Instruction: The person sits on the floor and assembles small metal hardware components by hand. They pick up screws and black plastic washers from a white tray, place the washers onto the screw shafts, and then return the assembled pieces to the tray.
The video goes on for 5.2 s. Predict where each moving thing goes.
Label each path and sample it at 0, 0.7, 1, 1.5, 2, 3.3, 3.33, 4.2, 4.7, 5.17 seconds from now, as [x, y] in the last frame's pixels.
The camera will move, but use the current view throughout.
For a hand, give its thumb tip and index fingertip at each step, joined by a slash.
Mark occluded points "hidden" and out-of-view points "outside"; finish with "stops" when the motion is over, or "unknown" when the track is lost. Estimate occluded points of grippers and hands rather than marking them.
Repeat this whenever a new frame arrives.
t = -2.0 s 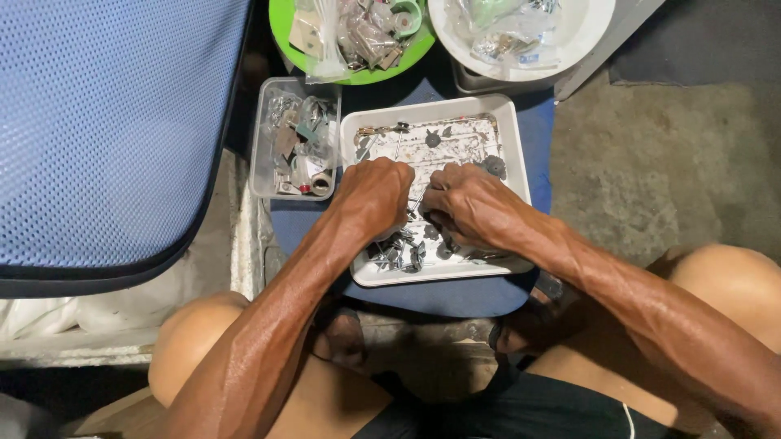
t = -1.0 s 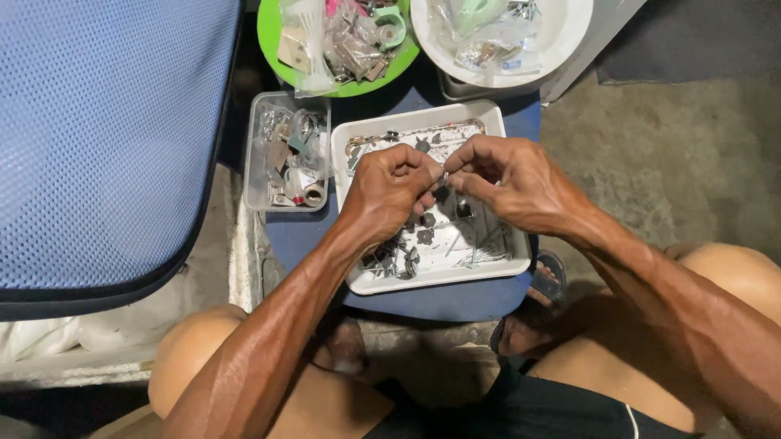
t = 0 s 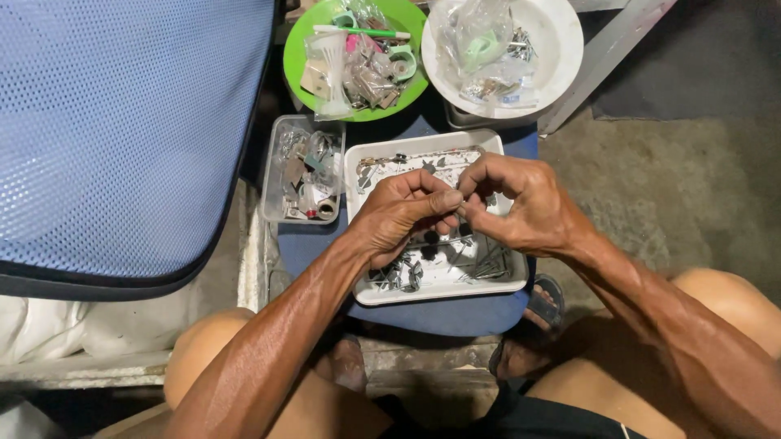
silver metal screw: [463, 204] [461, 200] [489, 216] [473, 244] hidden hidden hidden hidden hidden hidden
left hand: [459, 195]/[453, 194] [455, 202]/[447, 198] [421, 193]/[416, 193] [438, 197]/[443, 197] [418, 184]/[427, 189] [442, 201]/[448, 201] [441, 197]/[446, 195] [431, 206]/[433, 211] [412, 192]/[410, 205] [415, 195]/[411, 205]
right hand: [463, 201]/[460, 198] [458, 207]/[462, 194] [502, 219]/[501, 215] [487, 245]/[484, 237] [476, 230]/[468, 218] [459, 198]/[451, 188] [460, 195]/[454, 185] [488, 205]/[485, 198] [418, 283]/[413, 275] [426, 276]/[420, 267]

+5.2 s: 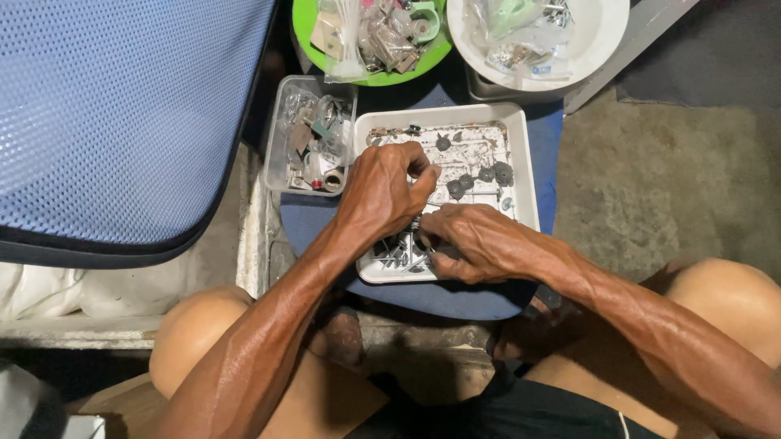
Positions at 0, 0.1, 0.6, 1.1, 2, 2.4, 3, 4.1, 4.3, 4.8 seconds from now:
silver metal screw: [419, 227] [434, 216] [491, 154] [481, 163] hidden hidden hidden hidden hidden hidden
silver dome-headed screw: hidden hidden hidden hidden hidden hidden [434, 180] [431, 158] [445, 161] hidden
left hand: [429, 169]/[425, 180] [432, 173]/[430, 185] [443, 156]/[455, 165] [477, 165]/[466, 148] [408, 218]/[410, 215] [419, 208]/[411, 202] [423, 167]/[423, 186] [433, 171]/[433, 186] [435, 160]/[434, 175] [439, 195]/[441, 204]
right hand: [435, 256]/[430, 246] [452, 233]/[449, 230] [491, 161]/[495, 148] [479, 160]/[481, 160] [462, 204]/[456, 191] [458, 200]/[453, 193] [445, 192]/[440, 191] [440, 181]/[447, 178] [451, 170]/[448, 161] [476, 205]/[483, 208]

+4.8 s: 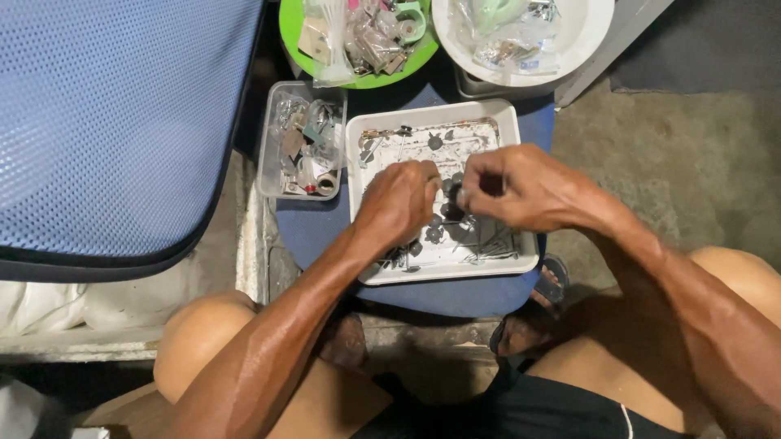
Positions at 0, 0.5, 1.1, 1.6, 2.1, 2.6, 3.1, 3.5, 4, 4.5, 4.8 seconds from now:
silver dome-headed screw: hidden hidden hidden hidden hidden hidden [449, 178] [446, 176] [459, 184] [486, 222] hidden
left hand: [431, 196]/[434, 204] [402, 229]/[398, 228] [420, 175]/[420, 173] [444, 168]/[435, 166] [435, 171]/[435, 179] [391, 199]/[382, 211] [436, 177]/[439, 183] [442, 182]/[442, 185] [447, 186]/[440, 190] [427, 195]/[430, 201] [395, 218]/[392, 225]
right hand: [467, 203]/[474, 206] [474, 232]/[473, 220] [457, 188]/[451, 168] [448, 174]/[451, 157] [513, 237]/[501, 234] [485, 231]/[475, 219] [465, 197]/[455, 188] [462, 189]/[466, 196] [464, 190]/[452, 174] [488, 235]/[491, 234] [489, 240]/[486, 226]

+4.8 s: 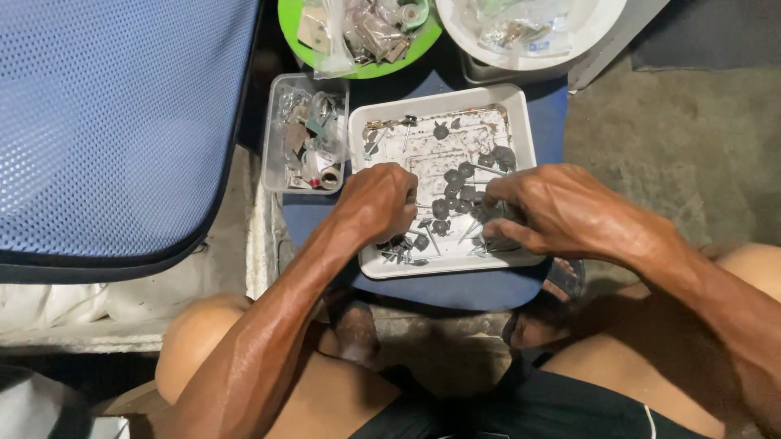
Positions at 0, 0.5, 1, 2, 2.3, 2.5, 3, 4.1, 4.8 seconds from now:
silver metal screw: hidden [441, 212] [456, 178] [453, 155] [442, 165] [450, 166] [513, 185] hidden hidden
silver metal screw: hidden hidden hidden hidden hidden hidden hidden [450, 187] [472, 187]
left hand: [404, 209]/[402, 216] [414, 187]/[405, 190] [441, 181]/[442, 180] [452, 152]/[450, 148] [439, 158]/[438, 156] [451, 162]/[443, 155] [446, 178]/[438, 168] [434, 187]/[436, 183] [468, 194]/[460, 182]
right hand: [499, 231]/[497, 216] [455, 211]/[459, 208] [468, 176]/[476, 191] [446, 178]/[466, 143] [443, 179]/[456, 161] [453, 173]/[457, 169] [523, 188]/[518, 185] [465, 215]/[456, 184] [479, 186]/[482, 180]

